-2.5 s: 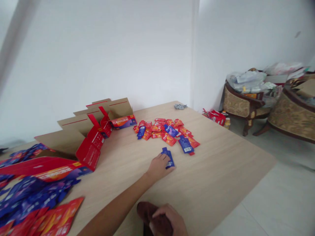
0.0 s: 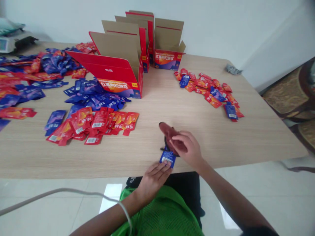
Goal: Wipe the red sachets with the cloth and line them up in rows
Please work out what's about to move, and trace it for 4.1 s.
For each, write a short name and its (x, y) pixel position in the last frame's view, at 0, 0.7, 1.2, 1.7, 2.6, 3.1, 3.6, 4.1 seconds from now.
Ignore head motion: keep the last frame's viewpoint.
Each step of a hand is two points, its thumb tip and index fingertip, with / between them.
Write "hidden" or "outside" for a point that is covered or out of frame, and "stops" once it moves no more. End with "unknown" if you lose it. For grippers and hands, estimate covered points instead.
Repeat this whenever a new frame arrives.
brown cloth: (172, 138) (178, 131) (168, 131) (204, 141) (205, 145) (164, 149) (180, 129) (168, 132)
blue sachet: (168, 157) (169, 155) (169, 154) (172, 155) (175, 149) (175, 143) (172, 149) (171, 151)
left hand: (164, 177)/(172, 171) (164, 176)/(173, 171) (169, 177)/(173, 171) (176, 146)/(172, 137) (169, 174)/(174, 165) (167, 175)/(172, 168) stops
right hand: (174, 144)/(172, 139) (178, 137)/(178, 132) (172, 136)/(169, 134) (206, 142)/(210, 140) (207, 145)/(210, 143) (168, 154)/(164, 151) (181, 135)/(181, 129) (173, 135)/(170, 132)

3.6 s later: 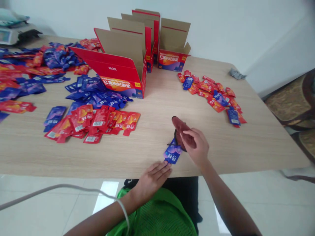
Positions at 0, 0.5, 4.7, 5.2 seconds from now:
brown cloth: (182, 132) (169, 134) (203, 147) (194, 148)
left hand: (165, 178)/(172, 172) (164, 178)/(172, 172) (195, 178)/(193, 178) (224, 119)/(225, 112)
right hand: (183, 138)/(182, 133) (174, 138)/(172, 135) (204, 148)/(205, 145) (195, 154)/(193, 151)

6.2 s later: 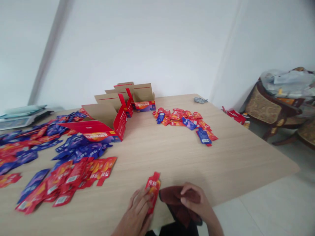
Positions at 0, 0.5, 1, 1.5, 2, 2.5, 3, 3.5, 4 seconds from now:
brown cloth: (178, 202) (182, 181) (141, 188) (135, 206) (147, 172) (150, 175) (135, 208) (154, 164) (182, 174)
red sachet: (153, 190) (149, 198) (141, 210) (146, 193) (144, 202) (143, 201) (146, 192) (143, 198) (146, 198)
left hand: (147, 212)/(156, 201) (140, 232)/(151, 218) outside/(150, 223) (144, 235)/(150, 224) outside/(151, 223) outside/(151, 223) outside/(150, 229) outside/(150, 223) outside/(155, 201)
right hand: (182, 199)/(182, 196) (185, 175)/(187, 171) (142, 195)/(140, 192) (140, 211)/(135, 210) (149, 178)/(146, 173) (154, 180)/(150, 176) (140, 213)/(134, 210) (157, 170)/(154, 167) (182, 173)/(187, 169)

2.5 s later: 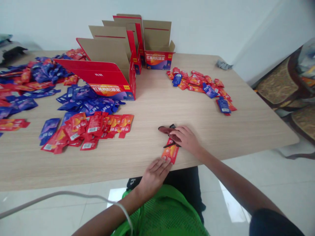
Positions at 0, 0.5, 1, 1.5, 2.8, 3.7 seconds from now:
brown cloth: (170, 133) (162, 155) (175, 124) (205, 134) (205, 135) (175, 127)
red sachet: (171, 151) (172, 146) (172, 149) (173, 149) (165, 150) (163, 151)
left hand: (165, 173)/(173, 165) (167, 173)/(171, 168) (169, 173)/(173, 165) (178, 173)/(177, 152) (157, 174)/(162, 164) (156, 173)/(165, 166)
right hand: (174, 137)/(170, 134) (167, 159)/(162, 157) (178, 129)/(175, 127) (207, 133)/(209, 131) (206, 133)/(209, 131) (176, 133)/(174, 127)

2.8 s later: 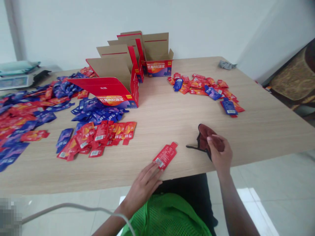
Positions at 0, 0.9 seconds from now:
brown cloth: (208, 140) (175, 132)
right hand: (209, 138)/(213, 136) (176, 138)/(174, 133)

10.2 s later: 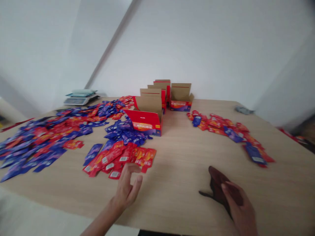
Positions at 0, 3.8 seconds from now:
brown cloth: (221, 187) (185, 185)
right hand: (225, 188)/(227, 184) (186, 195)/(186, 187)

